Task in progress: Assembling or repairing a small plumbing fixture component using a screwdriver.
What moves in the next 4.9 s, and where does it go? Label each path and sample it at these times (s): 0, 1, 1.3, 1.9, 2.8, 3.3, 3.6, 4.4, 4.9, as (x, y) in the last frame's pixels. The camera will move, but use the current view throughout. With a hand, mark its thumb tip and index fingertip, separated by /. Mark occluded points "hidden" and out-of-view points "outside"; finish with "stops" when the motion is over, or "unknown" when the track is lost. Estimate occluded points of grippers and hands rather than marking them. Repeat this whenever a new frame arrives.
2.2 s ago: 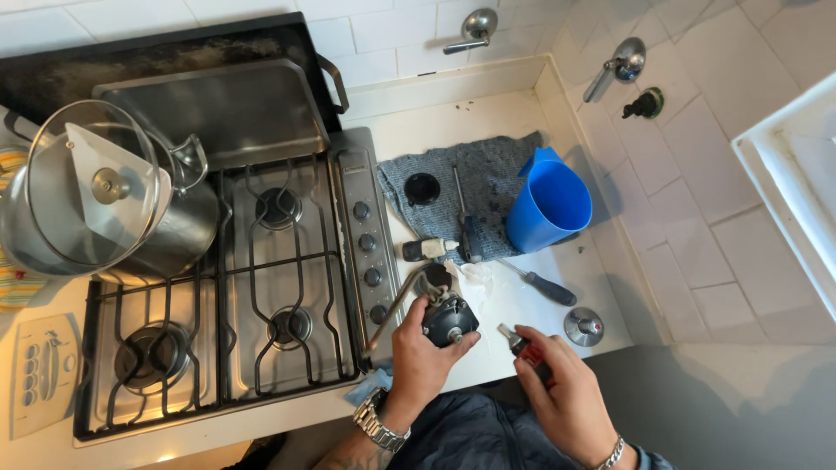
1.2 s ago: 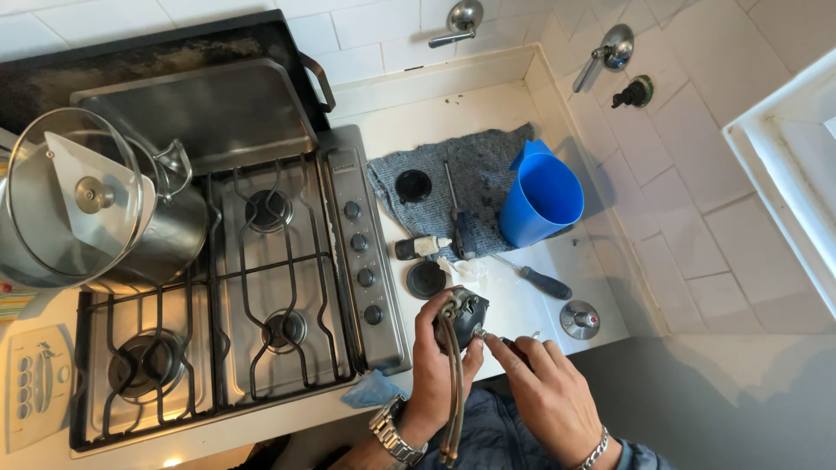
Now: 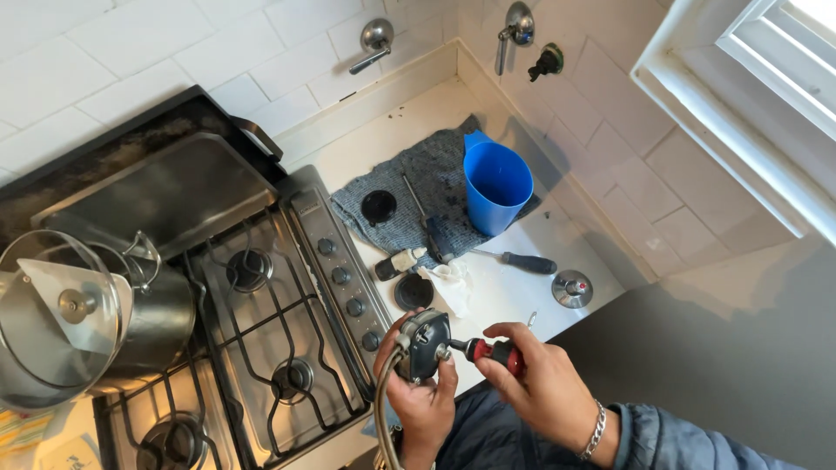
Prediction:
red and black screwdriver: (494, 352) (479, 343) (476, 342) (483, 337) (475, 344) (479, 342) (479, 346) (472, 358) (466, 351)
left hand: (448, 356)/(397, 327) (444, 343)/(395, 321) (446, 339)/(402, 320) (448, 339)/(401, 316) (449, 339)/(404, 316) (444, 339)/(397, 315) (448, 340)/(399, 315) (455, 347)/(406, 301) (459, 350)/(410, 298)
right hand: (480, 361)/(485, 333) (469, 368)/(464, 317) (481, 365)/(467, 313) (485, 364)/(484, 327) (489, 367)/(457, 324) (478, 372)/(469, 326) (469, 370)/(463, 329) (478, 379)/(457, 341) (477, 366)/(451, 340)

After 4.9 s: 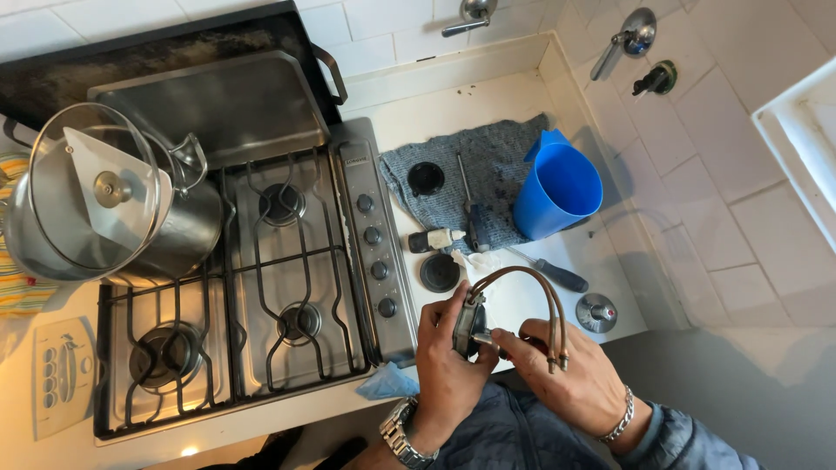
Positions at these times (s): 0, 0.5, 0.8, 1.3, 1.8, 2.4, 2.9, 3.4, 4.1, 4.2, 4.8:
black and metal valve with copper tubes: (469, 325) (462, 322) (455, 319) (456, 318) (458, 320) (459, 326) (459, 325) (460, 326) (462, 329) (457, 323) (506, 331)
red and black screwdriver: (509, 346) (510, 341) (506, 342) (506, 342) (510, 352) (507, 352) (508, 351) (507, 351) (504, 360) (503, 355) (551, 369)
left hand: (493, 344)/(463, 279) (489, 342)/(457, 278) (484, 336)/(445, 276) (488, 336)/(446, 276) (481, 338)/(449, 277) (482, 346)/(455, 280) (482, 347)/(459, 282) (484, 347)/(459, 285) (485, 347)/(461, 284) (479, 346)/(454, 284) (508, 345)/(490, 293)
right hand: (513, 364)/(499, 331) (521, 355)/(515, 319) (517, 362)/(516, 322) (517, 360)/(517, 318) (508, 372)/(507, 333) (506, 372)/(509, 338) (510, 373)/(509, 339) (512, 357)/(503, 342) (498, 383)/(492, 330) (509, 385)/(500, 331) (511, 375)/(531, 371)

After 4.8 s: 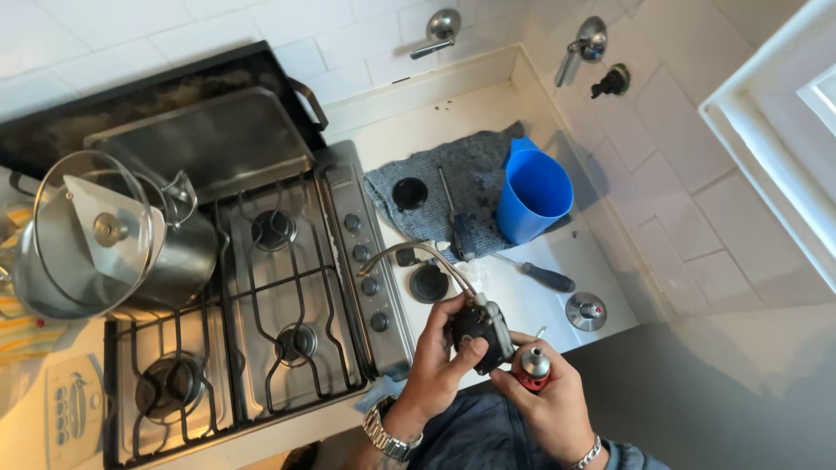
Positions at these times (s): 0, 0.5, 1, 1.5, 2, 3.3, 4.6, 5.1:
black and metal valve with copper tubes: (482, 334) (456, 345) (453, 351) (451, 353) (451, 356) (444, 350) (443, 332) (442, 331)
red and black screwdriver: (532, 368) (525, 352) (515, 348) (514, 354) (518, 358) (505, 353) (499, 376) (497, 381)
left hand: (481, 346)/(468, 298) (468, 357)/(471, 296) (472, 368)/(471, 299) (465, 374)/(467, 303) (466, 384)/(472, 305) (466, 376)/(468, 305) (451, 324)/(450, 299) (453, 323)/(449, 301)
right hand: (494, 377)/(513, 372) (518, 372)/(515, 333) (513, 366)/(505, 321) (505, 389)/(507, 329) (520, 368)/(511, 346) (504, 378)/(494, 328) (501, 385)/(498, 345) (504, 395)/(494, 378)

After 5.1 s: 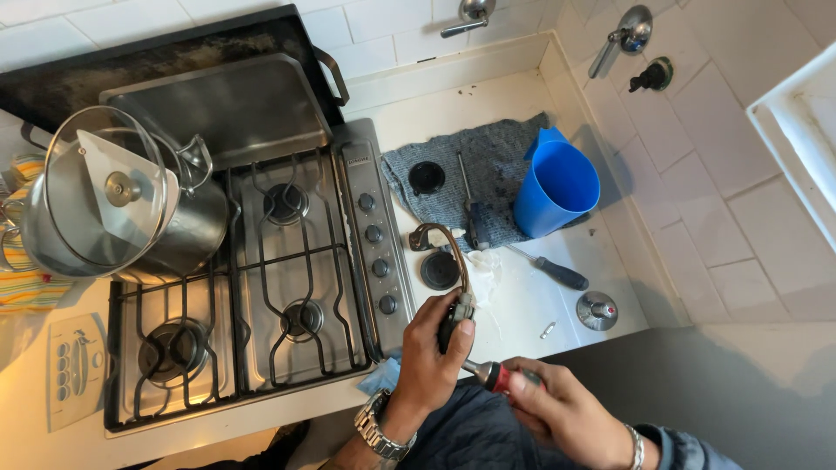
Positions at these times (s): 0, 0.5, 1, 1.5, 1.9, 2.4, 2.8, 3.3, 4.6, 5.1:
left hand: (469, 317)/(464, 294) (468, 319)/(463, 294) (443, 309)/(463, 291) (441, 310)/(474, 293) (452, 315)/(470, 291) stops
right hand: (515, 394)/(504, 375) (493, 402)/(488, 353) (508, 409)/(501, 351) (508, 402)/(492, 354) (499, 390)/(494, 362) (496, 392)/(487, 349) (496, 390)/(490, 347) (507, 367)/(492, 363) (495, 392)/(500, 366) (489, 403)/(499, 367)

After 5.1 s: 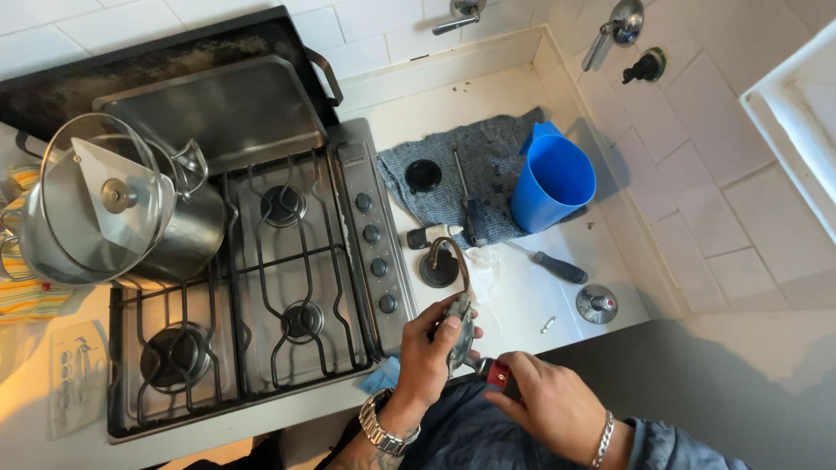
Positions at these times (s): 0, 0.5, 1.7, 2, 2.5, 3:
right hand: (489, 400)/(499, 363) (492, 398)/(500, 361) (491, 379)/(490, 385) (490, 370)/(494, 373) (485, 398)/(499, 357) (504, 383)/(499, 345)

